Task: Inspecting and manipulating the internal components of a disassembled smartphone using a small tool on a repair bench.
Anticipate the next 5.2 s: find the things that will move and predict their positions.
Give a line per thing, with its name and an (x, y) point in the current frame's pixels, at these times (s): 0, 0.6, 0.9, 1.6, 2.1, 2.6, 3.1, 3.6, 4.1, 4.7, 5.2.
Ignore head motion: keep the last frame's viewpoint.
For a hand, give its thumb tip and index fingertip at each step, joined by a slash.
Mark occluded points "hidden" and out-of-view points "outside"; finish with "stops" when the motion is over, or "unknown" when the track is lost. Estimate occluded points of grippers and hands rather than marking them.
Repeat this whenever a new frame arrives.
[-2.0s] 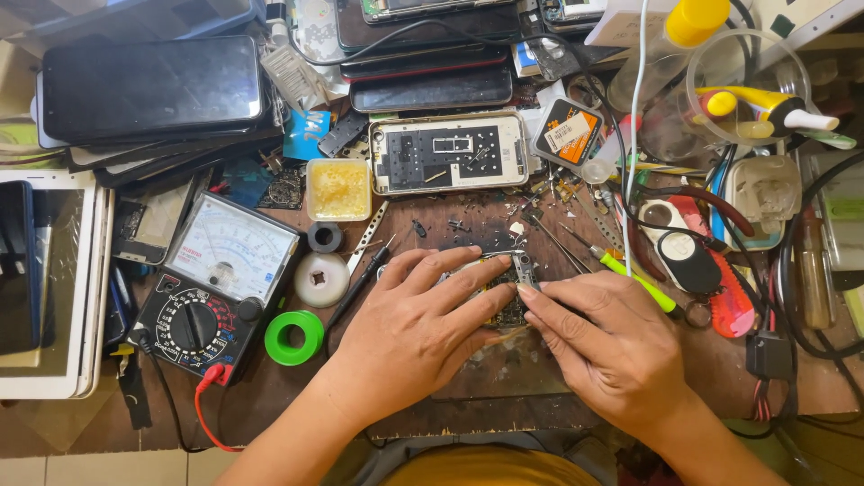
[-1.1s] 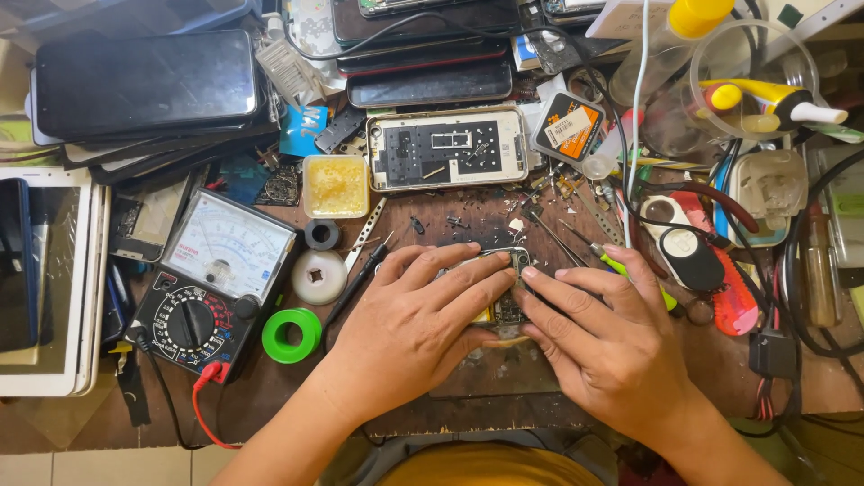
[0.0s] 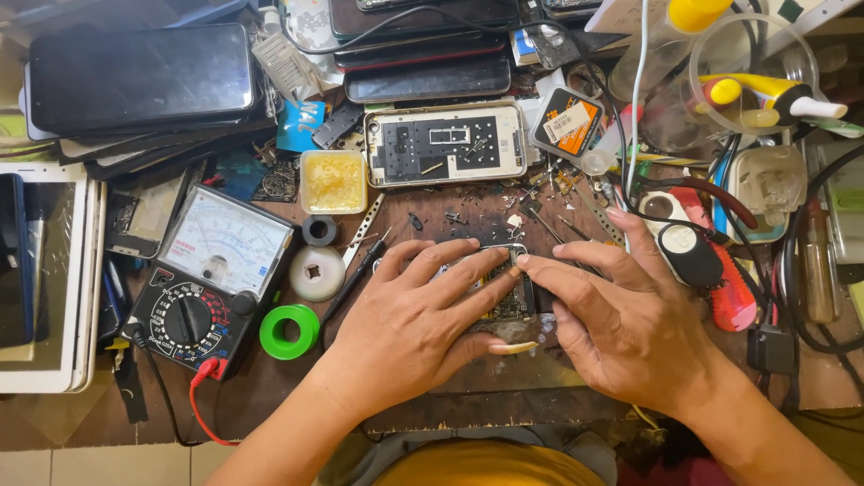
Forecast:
opened smartphone with exposed battery and circuit board: (460, 283) (460, 283) (460, 283) (460, 283) (460, 283) (460, 283) (452, 294) (445, 285) (470, 250) stops
small metal camera bracket: (521, 262) (521, 262) (521, 262) hidden hidden hidden hidden hidden hidden (521, 223) (520, 224)
left hand: (507, 341)/(516, 273) (507, 340)/(519, 288) (507, 339)/(518, 289) (506, 332)/(518, 287) (502, 324)/(518, 290) (502, 327)/(516, 293) (501, 324)/(512, 302) (478, 304)/(507, 297) (512, 287)/(491, 189) (530, 255)/(493, 205) (529, 253)/(499, 200)
right hand: (563, 297)/(530, 267) (562, 275)/(532, 250) (542, 277)/(532, 244) (537, 275)/(523, 246) (534, 295)/(518, 252) (529, 288)/(515, 245) (530, 294)/(518, 255) (512, 275)/(505, 225) (534, 232)/(545, 179) (518, 219)/(535, 168) (519, 227)/(511, 179)

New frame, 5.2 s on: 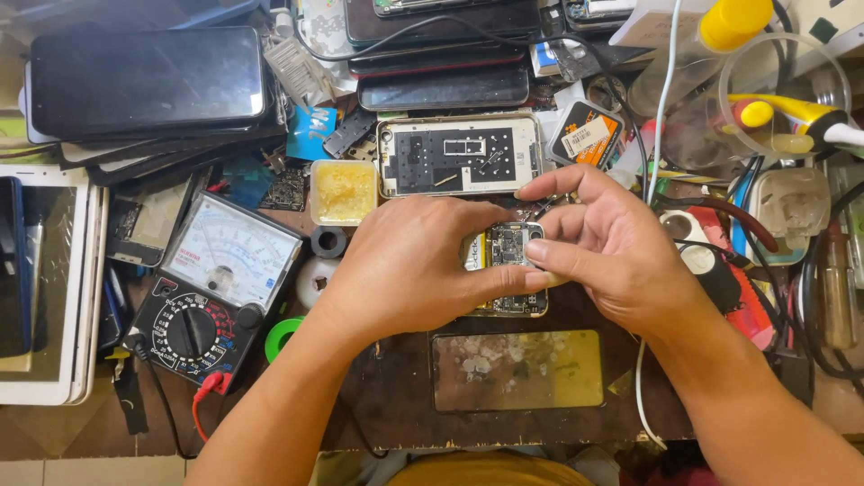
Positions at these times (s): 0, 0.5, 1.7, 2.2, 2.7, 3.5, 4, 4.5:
opened smartphone with exposed battery and circuit board: (477, 270) (476, 247) (476, 249) (475, 250) (489, 241) (468, 279) (468, 321) (469, 319)
small metal camera bracket: (533, 243) (529, 213) (525, 212) (526, 219) (557, 209) (532, 250) (543, 299) (542, 299)
left hand: (544, 277)/(511, 216) (537, 249)/(510, 191) (533, 236)/(497, 193) (525, 245)/(499, 196) (523, 295)/(567, 225) (496, 309)/(529, 285) (510, 365)/(530, 335) (495, 353)/(531, 330)
right hand: (532, 246)/(525, 196) (583, 231)/(551, 193) (553, 251)/(539, 250) (531, 267)/(535, 199) (552, 256)/(562, 189) (536, 295)/(528, 219) (627, 218)/(628, 197) (620, 286)/(643, 268)

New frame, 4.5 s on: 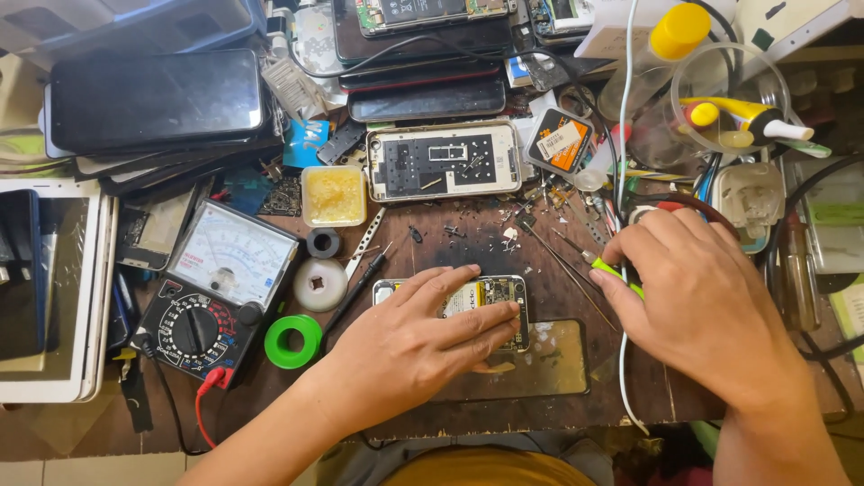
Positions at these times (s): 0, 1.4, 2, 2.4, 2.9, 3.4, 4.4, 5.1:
lime green precision screwdriver: (616, 275) (583, 162) (547, 188) (543, 189) (632, 173) (630, 248) (612, 244) (616, 243)
left hand: (480, 344)/(513, 321) (500, 396)/(516, 329) (498, 393)/(514, 326) (499, 388)/(513, 326) (500, 383)/(516, 324) (500, 386)/(512, 327) (499, 396)/(513, 326) (500, 400)/(514, 325)
right hand: (599, 280)/(619, 262) (538, 167)/(535, 150) (509, 181)/(502, 178) (507, 181)/(500, 179) (581, 176)/(573, 180) (583, 254)/(581, 247) (565, 253)/(584, 244) (570, 253)/(584, 246)

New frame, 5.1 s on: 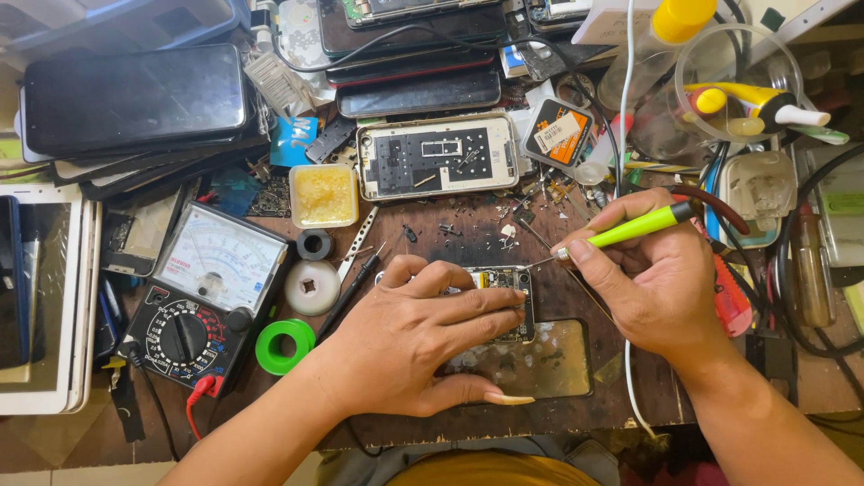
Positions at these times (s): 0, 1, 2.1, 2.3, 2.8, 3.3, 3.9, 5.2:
lime green precision screwdriver: (624, 231) (617, 246) (582, 244) (586, 244) (583, 244) (561, 256) (544, 250) (558, 241)
right hand: (576, 242)/(590, 235) (566, 253)/(574, 252) (540, 257)/(550, 247) (541, 257)/(553, 246) (540, 256)/(551, 245) (524, 267)/(544, 245) (554, 247)/(565, 238) (549, 257)/(583, 221)

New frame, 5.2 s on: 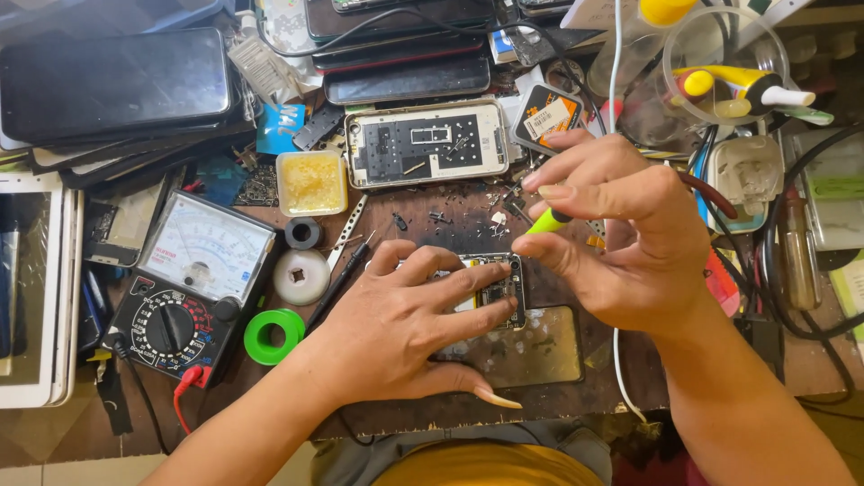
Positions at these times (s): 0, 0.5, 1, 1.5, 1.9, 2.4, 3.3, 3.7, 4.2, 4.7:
lime green precision screwdriver: (543, 225) (528, 224) (530, 227) (534, 222) (534, 226) (533, 233) (532, 223) (570, 150) (542, 150) (551, 160)
left hand: (498, 394)/(507, 309) (493, 416)/(520, 323) (498, 407)/(523, 320) (498, 408)/(518, 317) (502, 406)/(516, 316) (500, 406)/(517, 318) (495, 410)/(515, 319) (487, 367)/(488, 289) (426, 234)/(409, 239) (426, 231)/(411, 230)
right hand: (534, 242)/(567, 205) (534, 233)/(545, 200) (533, 233)/(547, 206) (547, 223)/(552, 197) (551, 231)/(563, 205) (541, 241)/(559, 213) (525, 239)/(558, 191) (570, 149)/(651, 134) (546, 151)/(607, 138) (558, 159)/(630, 148)

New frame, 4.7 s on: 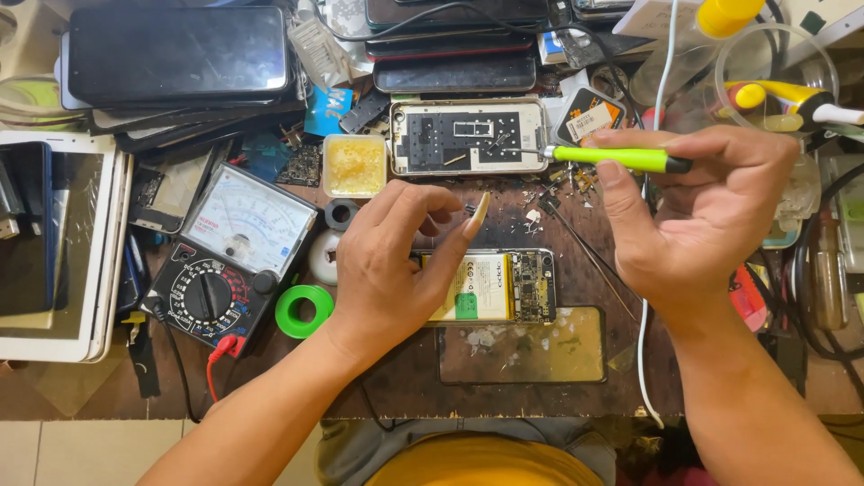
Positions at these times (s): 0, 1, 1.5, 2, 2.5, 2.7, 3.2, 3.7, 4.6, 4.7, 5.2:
lime green precision screwdriver: (603, 158) (582, 212) (579, 213) (577, 215) (573, 214) (573, 214) (574, 215) (625, 197) (644, 259) (641, 264) (625, 266)
small metal camera bracket: (547, 266) (547, 266) (547, 266) (547, 266) (547, 266) (547, 266) (547, 266) (547, 266) (541, 249) stops
left hand: (469, 220)/(456, 218) (483, 234)/(469, 234) (481, 233)/(468, 236) (481, 233)/(468, 236) (481, 233)/(468, 238) (482, 233)/(466, 240) (486, 237)/(473, 243) (509, 264)/(493, 206) (504, 312)/(540, 291) (503, 311)/(540, 290) (510, 314)/(540, 291)
right hand: (609, 158)/(686, 151) (583, 221)/(659, 186) (581, 221)/(657, 186) (577, 222)/(650, 184) (573, 222)/(647, 184) (567, 225)/(628, 183) (549, 233)/(641, 183) (592, 204)/(715, 171) (626, 268)/(709, 219) (620, 275)/(702, 228) (603, 275)/(665, 233)

